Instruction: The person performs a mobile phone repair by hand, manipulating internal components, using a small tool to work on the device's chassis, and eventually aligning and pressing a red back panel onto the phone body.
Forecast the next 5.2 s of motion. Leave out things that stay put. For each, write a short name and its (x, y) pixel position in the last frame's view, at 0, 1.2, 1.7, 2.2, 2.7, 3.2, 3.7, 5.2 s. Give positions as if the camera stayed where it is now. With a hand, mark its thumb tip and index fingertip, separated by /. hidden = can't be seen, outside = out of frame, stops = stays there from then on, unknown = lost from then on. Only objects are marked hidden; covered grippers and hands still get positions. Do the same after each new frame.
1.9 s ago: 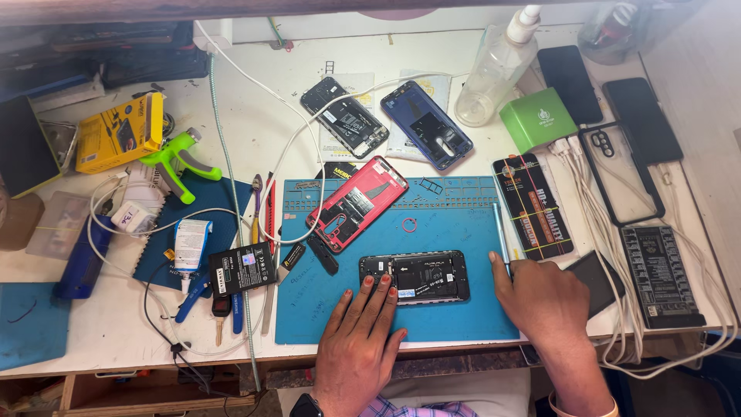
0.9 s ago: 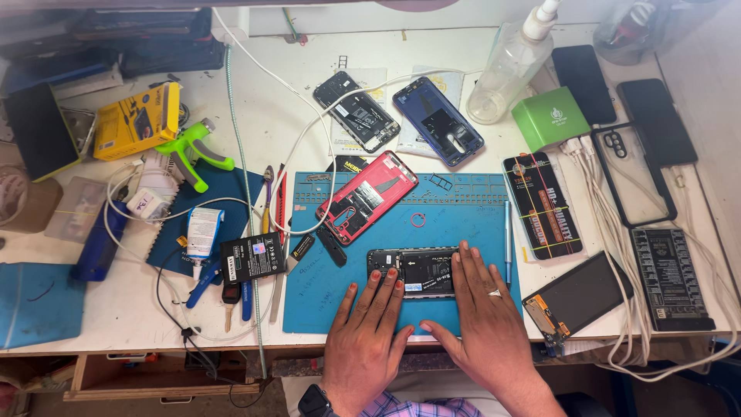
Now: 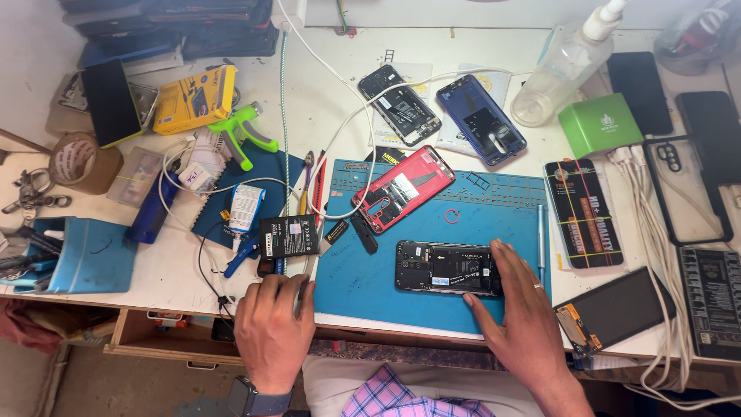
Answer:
slim light-blue precision screwdriver: (541, 246) (541, 246) (541, 246) (541, 246) (493, 252) (394, 261) (402, 255) (450, 248)
left hand: (310, 285)/(302, 278) (228, 265)/(224, 269) (253, 272)/(245, 265) (274, 263)/(267, 263) (418, 288)/(414, 268) (403, 264)/(385, 228) (405, 267)/(397, 236) (424, 251)/(420, 250)
right hand: (470, 298)/(497, 243) (462, 298)/(492, 242) (493, 295)/(523, 256) (564, 288)/(574, 271) (507, 282)/(512, 269) (444, 291)/(454, 248) (442, 293)/(452, 250) (440, 300)/(455, 256)

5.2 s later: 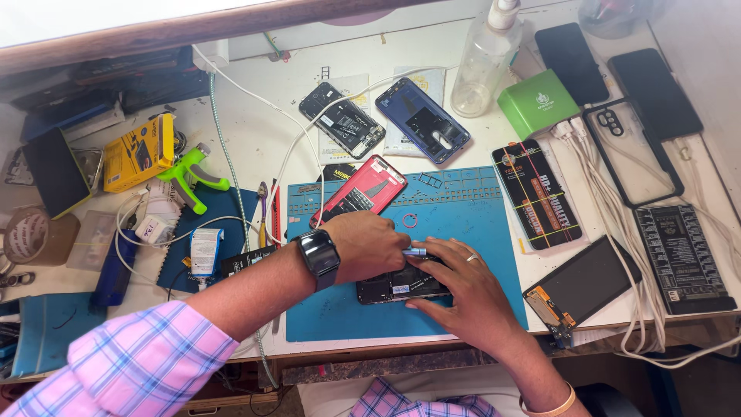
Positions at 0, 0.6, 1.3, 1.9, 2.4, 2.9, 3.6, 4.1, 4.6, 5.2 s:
black opened phone with exposed battery and blue-white sticker: (408, 278) (407, 279) (403, 242) (402, 240) (405, 274) stops
slim light-blue precision screwdriver: (411, 251) (412, 243) (298, 300) (300, 304) (306, 288) hidden hidden hidden hidden (294, 301)
left hand: (386, 260)/(382, 260) (391, 250)/(402, 256) (328, 286)/(324, 272) (331, 296)/(331, 282) (316, 292)/(308, 252) (364, 291)/(379, 264) (376, 292)/(385, 265) (366, 293)/(378, 267) (366, 287)/(380, 269) (309, 300)/(304, 280)
right hand: (409, 306)/(415, 260) (409, 306)/(414, 261) (411, 232)/(441, 239) (408, 223)/(439, 236) (412, 304)/(405, 268) (413, 311)/(406, 275) (412, 311)/(405, 275) (413, 312)/(406, 274) (413, 311)/(406, 275) (407, 295)/(399, 267)

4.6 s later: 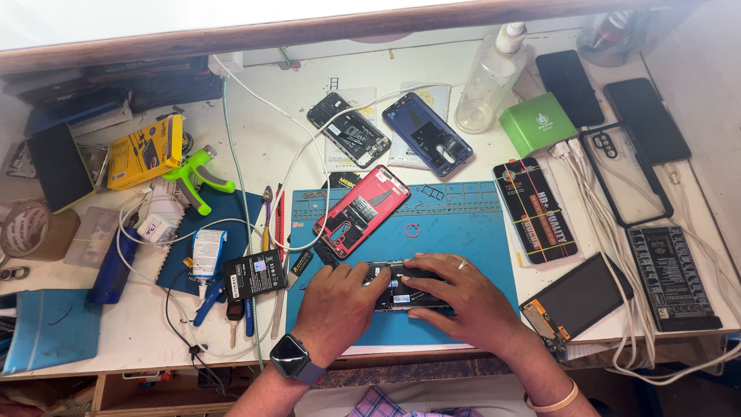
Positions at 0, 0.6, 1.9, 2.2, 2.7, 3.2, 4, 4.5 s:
small silver metal bracket: hidden hidden hidden hidden hidden hidden (462, 229) (469, 258)
left hand: (367, 292)/(382, 274) (310, 302)/(306, 282) (309, 298)/(302, 277) (308, 301)/(298, 277) (308, 306)/(296, 281) (309, 305)/(296, 282) (323, 302)/(321, 286) (332, 301)/(332, 289)
right hand: (413, 318)/(408, 281) (408, 301)/(401, 273) (405, 277)/(387, 264) (396, 179)/(394, 172) (392, 179)/(387, 173) (394, 177)/(387, 175) (464, 240)/(474, 236) (481, 269)/(478, 253)

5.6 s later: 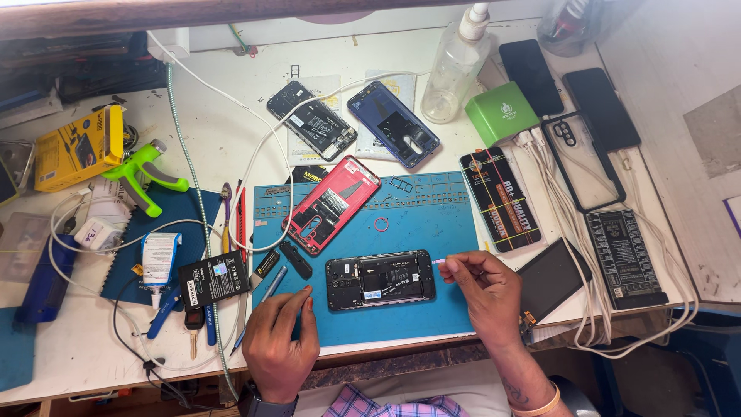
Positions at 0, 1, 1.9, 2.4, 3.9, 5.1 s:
small silver metal bracket: (439, 263) (393, 280) (380, 281) (384, 286) hidden hidden
left hand: (306, 301)/(305, 289) (361, 298)/(356, 280) (369, 289)/(366, 280) (375, 291)/(373, 284) (338, 252)/(335, 252) (343, 263)/(344, 265)
right hand: (453, 263)/(449, 260) (407, 284)/(405, 279) (405, 285)/(401, 272) (400, 291)/(395, 279) (380, 299)/(368, 280) (369, 314)/(376, 275)

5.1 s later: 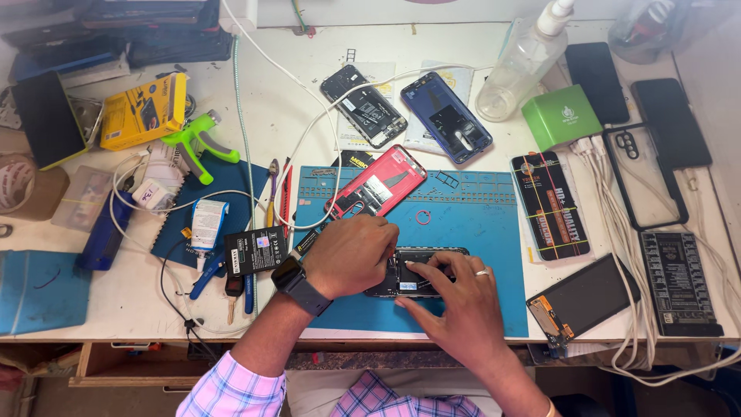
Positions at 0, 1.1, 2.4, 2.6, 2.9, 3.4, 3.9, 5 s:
slim light-blue precision screwdriver: (295, 286) (295, 286) (295, 286) (295, 286) (295, 286) (295, 286) (295, 286) (299, 268)
left hand: (382, 251)/(382, 253) (395, 252)/(390, 248) (376, 282)/(394, 254) (376, 288)/(392, 257) (379, 289)/(397, 252) (373, 283)/(392, 255) (379, 291)/(392, 260) (310, 275)/(292, 258)
right hand: (402, 304)/(413, 266) (403, 302)/(409, 265) (401, 304)/(404, 265) (401, 304)/(404, 265) (402, 304)/(405, 267) (400, 305)/(403, 266) (468, 278)/(483, 243) (468, 255)/(469, 237)

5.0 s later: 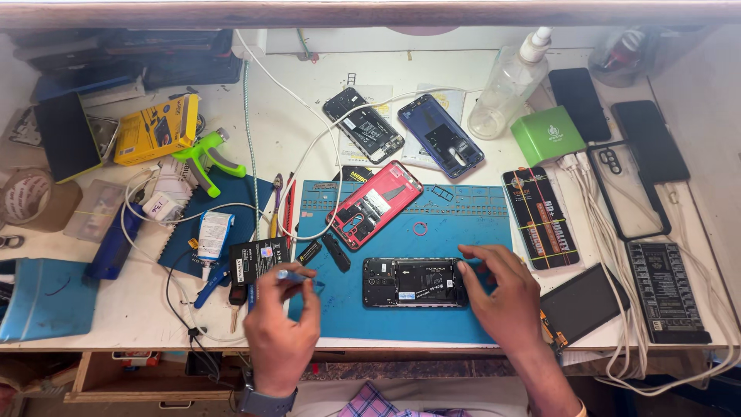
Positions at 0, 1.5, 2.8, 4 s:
slim light-blue precision screwdriver: (298, 278) (295, 283) (369, 299) (372, 259)
left hand: (309, 284)/(292, 268) (318, 288)/(261, 257) (389, 304)/(330, 275) (382, 264)/(355, 233)
right hand: (462, 264)/(462, 246) (447, 253)/(450, 245) (431, 284)/(443, 268) (399, 305)/(399, 274)

